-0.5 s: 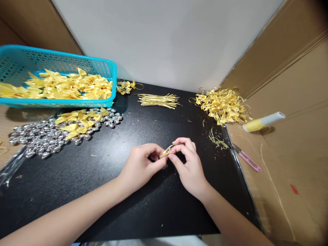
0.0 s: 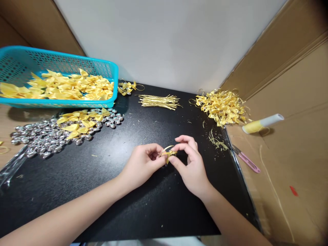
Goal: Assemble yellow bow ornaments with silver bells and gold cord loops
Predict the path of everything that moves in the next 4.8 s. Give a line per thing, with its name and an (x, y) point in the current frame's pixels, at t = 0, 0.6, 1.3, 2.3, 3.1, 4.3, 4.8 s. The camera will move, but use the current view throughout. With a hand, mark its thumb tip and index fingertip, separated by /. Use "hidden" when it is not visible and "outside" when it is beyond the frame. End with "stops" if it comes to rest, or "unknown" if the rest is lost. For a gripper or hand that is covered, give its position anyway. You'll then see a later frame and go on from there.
yellow bow ornament with silver bell: (168, 155) (170, 155) (170, 155) (169, 153) (168, 155) (173, 138) (183, 153)
length of gold cord: hidden (180, 149) (189, 141) (191, 143) (188, 146) hidden (180, 136)
left hand: (168, 156)/(164, 162) (168, 156)/(162, 160) (169, 157)/(164, 160) (168, 156)/(163, 159) (164, 156)/(160, 158) (177, 128)/(178, 133) (182, 142)/(180, 151)
right hand: (170, 156)/(171, 153) (185, 146)/(184, 147) (211, 135)/(214, 130) (218, 133)/(219, 133) (218, 137)/(214, 137) (181, 143)/(179, 145) (183, 137)/(181, 135)

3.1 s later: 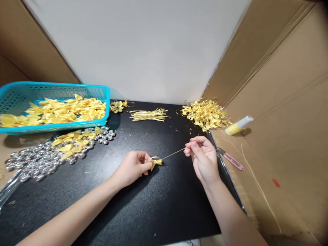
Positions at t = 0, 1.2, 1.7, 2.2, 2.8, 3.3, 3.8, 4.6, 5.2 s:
yellow bow ornament with silver bell: (156, 163) (160, 147) (171, 160) hidden hidden (158, 163) (157, 168) (167, 158) (167, 155)
length of gold cord: (174, 153) hidden (167, 145) (163, 142) (164, 145) (164, 147) hidden hidden hidden
left hand: (155, 165)/(151, 168) (163, 138)/(165, 142) (169, 150)/(169, 158) (161, 149)/(164, 155) (159, 148)/(162, 154) (160, 154)/(163, 162) (162, 160)/(164, 169) (159, 172)/(169, 149) (170, 150)/(173, 142)
right hand: (192, 142)/(192, 142) (167, 151)/(165, 153) (170, 146)/(169, 143) (165, 154)/(159, 148) (166, 154)/(159, 143) (166, 151)/(161, 145) (163, 158)/(165, 157) (168, 151)/(169, 152) (170, 148)/(169, 148)

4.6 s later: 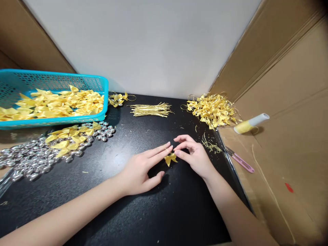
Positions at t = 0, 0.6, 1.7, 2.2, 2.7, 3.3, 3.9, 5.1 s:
length of gold cord: hidden hidden (172, 145) (174, 144) (176, 142) (177, 141) (176, 138) (173, 142)
left hand: (162, 173)/(174, 149) (174, 150)/(177, 141) (167, 147)/(164, 147) (166, 149)/(169, 152) (169, 146)/(174, 146) (171, 150)/(171, 152) (169, 152)/(166, 146) (171, 153)/(174, 145)
right hand: (173, 151)/(174, 152) (174, 148)/(173, 148) (175, 143)/(173, 142) (177, 142)/(177, 142) (179, 140)/(178, 140) (179, 138)/(180, 138) (181, 134)/(182, 136) (171, 149)/(170, 151)

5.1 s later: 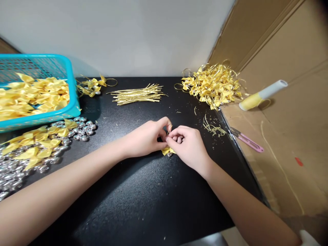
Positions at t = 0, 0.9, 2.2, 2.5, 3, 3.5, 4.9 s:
yellow bow ornament with silver bell: (169, 151) (171, 150) (171, 153) (171, 154) (170, 152) (173, 152) (171, 158)
pink thread snips: (248, 141) (248, 141) (248, 141) (248, 141) (248, 141) (248, 141) (185, 154)
length of gold cord: (169, 131) (169, 133) (172, 126) (173, 125) (173, 124) (172, 127) (176, 126)
left hand: (168, 144)/(170, 135) (169, 145)/(164, 135) (167, 147)/(164, 139) (168, 147)/(162, 140) (168, 147)/(161, 141) (169, 147)/(162, 142) (168, 152)/(176, 149)
right hand: (168, 139)/(167, 142) (168, 133)/(168, 137) (171, 127)/(172, 131) (171, 125)/(174, 129) (172, 123)/(175, 127) (171, 127)/(175, 127) (187, 155)/(190, 162)

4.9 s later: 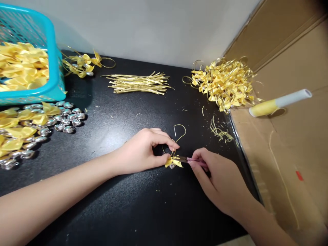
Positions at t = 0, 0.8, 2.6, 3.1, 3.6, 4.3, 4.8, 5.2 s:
yellow bow ornament with silver bell: (173, 162) (173, 161) (172, 162) (172, 162) (169, 169) (169, 148) (167, 148) (167, 151)
pink thread snips: (192, 161) (192, 159) (255, 149) (256, 151) (261, 158) stops
length of gold cord: (184, 128) (183, 128) (168, 119) (160, 120) stops
left hand: (170, 155)/(180, 153) (169, 155)/(181, 152) (150, 116)/(151, 117) (165, 147)/(163, 141) (161, 145)/(156, 142) (174, 160)/(165, 166) (164, 152)/(160, 162) (161, 157)/(156, 164)
right hand: (192, 161)/(194, 168) (191, 157)/(191, 166) (254, 150)/(253, 149) (245, 150)/(244, 145) (169, 149)/(169, 152) (174, 146)/(173, 156) (174, 154)/(172, 155) (169, 157)/(171, 164)

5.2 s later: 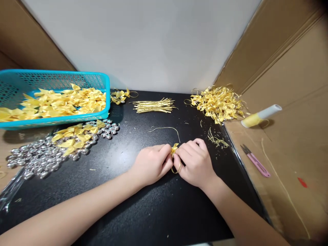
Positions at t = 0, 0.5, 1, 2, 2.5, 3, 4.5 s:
left hand: (169, 156)/(166, 161) (171, 156)/(165, 163) (171, 157)/(163, 165) (174, 161)/(172, 160) (173, 153)/(170, 159) (173, 155)/(171, 158) (176, 160)/(169, 166)
right hand: (175, 153)/(177, 160) (178, 151)/(181, 161) (175, 155)/(179, 162) (178, 154)/(181, 165) (177, 153)/(182, 166) (178, 153)/(183, 165) (181, 155)/(184, 165)

